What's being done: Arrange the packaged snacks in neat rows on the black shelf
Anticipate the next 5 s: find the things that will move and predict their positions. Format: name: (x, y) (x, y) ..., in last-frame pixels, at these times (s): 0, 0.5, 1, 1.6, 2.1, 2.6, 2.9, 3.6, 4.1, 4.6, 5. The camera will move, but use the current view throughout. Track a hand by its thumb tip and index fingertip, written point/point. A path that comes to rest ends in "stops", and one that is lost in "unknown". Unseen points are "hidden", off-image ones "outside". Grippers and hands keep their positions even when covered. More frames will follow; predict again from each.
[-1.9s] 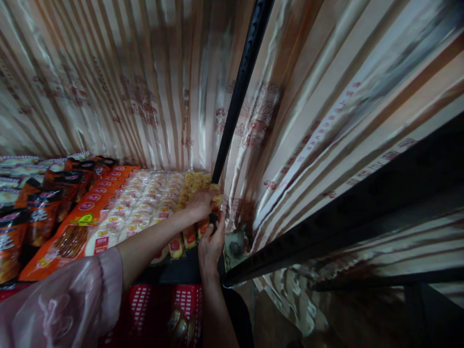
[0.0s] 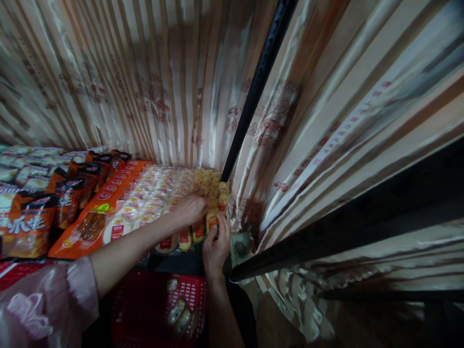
small yellow snack packet with red label: (212, 222) (200, 230) (200, 233) (202, 230) (215, 211) (225, 207) (225, 210) (225, 210) (225, 209) (223, 214) (223, 214)
small yellow snack packet with red label: (199, 232) (199, 232) (199, 232) (199, 232) (199, 232) (199, 232) (199, 232) (199, 232) (199, 232) (189, 236) (189, 239)
left hand: (205, 206)/(205, 210) (193, 220)/(191, 221) (195, 219)/(194, 224) (199, 223)/(202, 219) (211, 202)/(210, 197) (223, 203)/(224, 199) (223, 206)/(225, 203) (222, 206)/(223, 203) (223, 204)/(223, 201) (184, 228)/(189, 225) (184, 228)/(186, 229)
right hand: (218, 227)/(217, 214) (207, 230)/(206, 219) (205, 228)/(202, 224) (214, 228)/(210, 226) (209, 229)/(212, 219) (208, 229)/(213, 218) (209, 230)/(211, 219) (210, 228)/(215, 217) (213, 226)/(217, 215) (209, 231)/(201, 226) (206, 233)/(197, 228)

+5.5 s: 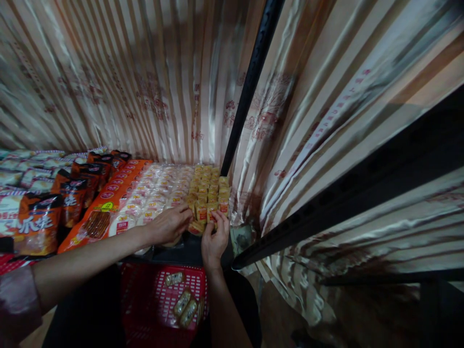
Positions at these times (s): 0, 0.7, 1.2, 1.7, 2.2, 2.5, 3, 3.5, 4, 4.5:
small yellow snack packet with red label: (196, 227) (213, 207) (223, 212) stops
left hand: (187, 222)/(188, 226) (209, 197)/(216, 185) (223, 203)/(229, 196) (226, 207)/(229, 206) (225, 206)/(227, 204) (221, 204)/(225, 204) (207, 226)/(216, 223) (187, 213)/(189, 203) (185, 213)/(187, 211) (187, 211)/(188, 210)
right hand: (214, 223)/(211, 213) (209, 227)/(216, 213) (227, 225)/(229, 211) (228, 221)/(229, 210) (227, 220)/(227, 210) (226, 219)/(226, 211) (225, 221)/(224, 212) (215, 221)/(215, 213) (202, 223)/(198, 216) (201, 223)/(196, 217)

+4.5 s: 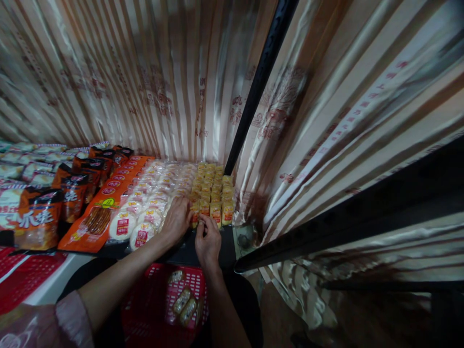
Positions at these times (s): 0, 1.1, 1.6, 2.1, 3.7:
left hand: (189, 210)/(191, 209) (189, 222)/(192, 218) (191, 217)/(195, 217) (198, 229)/(202, 225) (158, 318)/(165, 313)
right hand: (204, 223)/(198, 217) (217, 222)/(221, 211) (218, 225)/(222, 213) (216, 238)/(216, 224) (163, 298)/(164, 303)

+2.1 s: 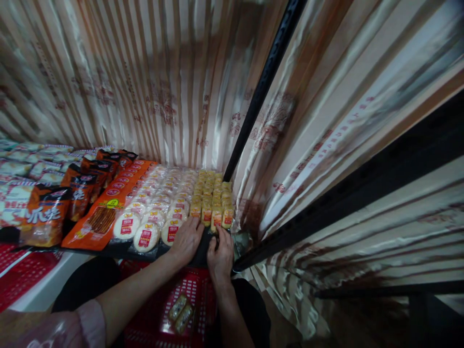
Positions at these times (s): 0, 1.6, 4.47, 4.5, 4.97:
small yellow snack packet with red label: (178, 308) hidden (160, 298) (160, 294) (156, 297)
left hand: (199, 231)/(202, 227) (155, 322)/(162, 318) unknown
right hand: (216, 239)/(215, 226) (160, 302)/(162, 307) (156, 308)/(161, 307) (157, 308)/(161, 307) unknown

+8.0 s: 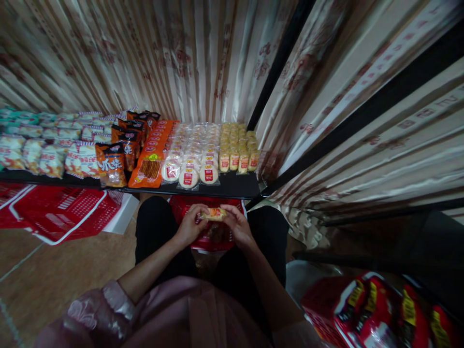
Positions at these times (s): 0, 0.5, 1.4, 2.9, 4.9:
small yellow snack packet with red label: (213, 214) (217, 207) (234, 180) (237, 165) (234, 167)
left hand: (207, 220)/(209, 216) (212, 206)/(217, 203) (229, 188)/(232, 173) (232, 176)/(236, 169) (215, 216)/(215, 217)
right hand: (222, 216)/(222, 209) (220, 216)/(222, 204) (232, 187)/(237, 182) (237, 175)/(235, 175) (211, 209)/(214, 206)

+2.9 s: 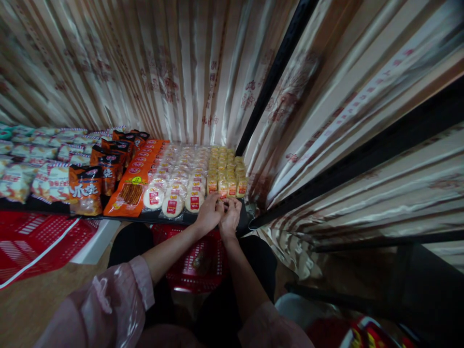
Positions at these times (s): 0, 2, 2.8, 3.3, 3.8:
left hand: (217, 205)/(222, 197) (200, 245)/(201, 245) (196, 249)/(198, 250) (197, 245)/(196, 244) (194, 255)/(196, 257)
right hand: (223, 203)/(222, 202) (196, 237)/(200, 232) unknown

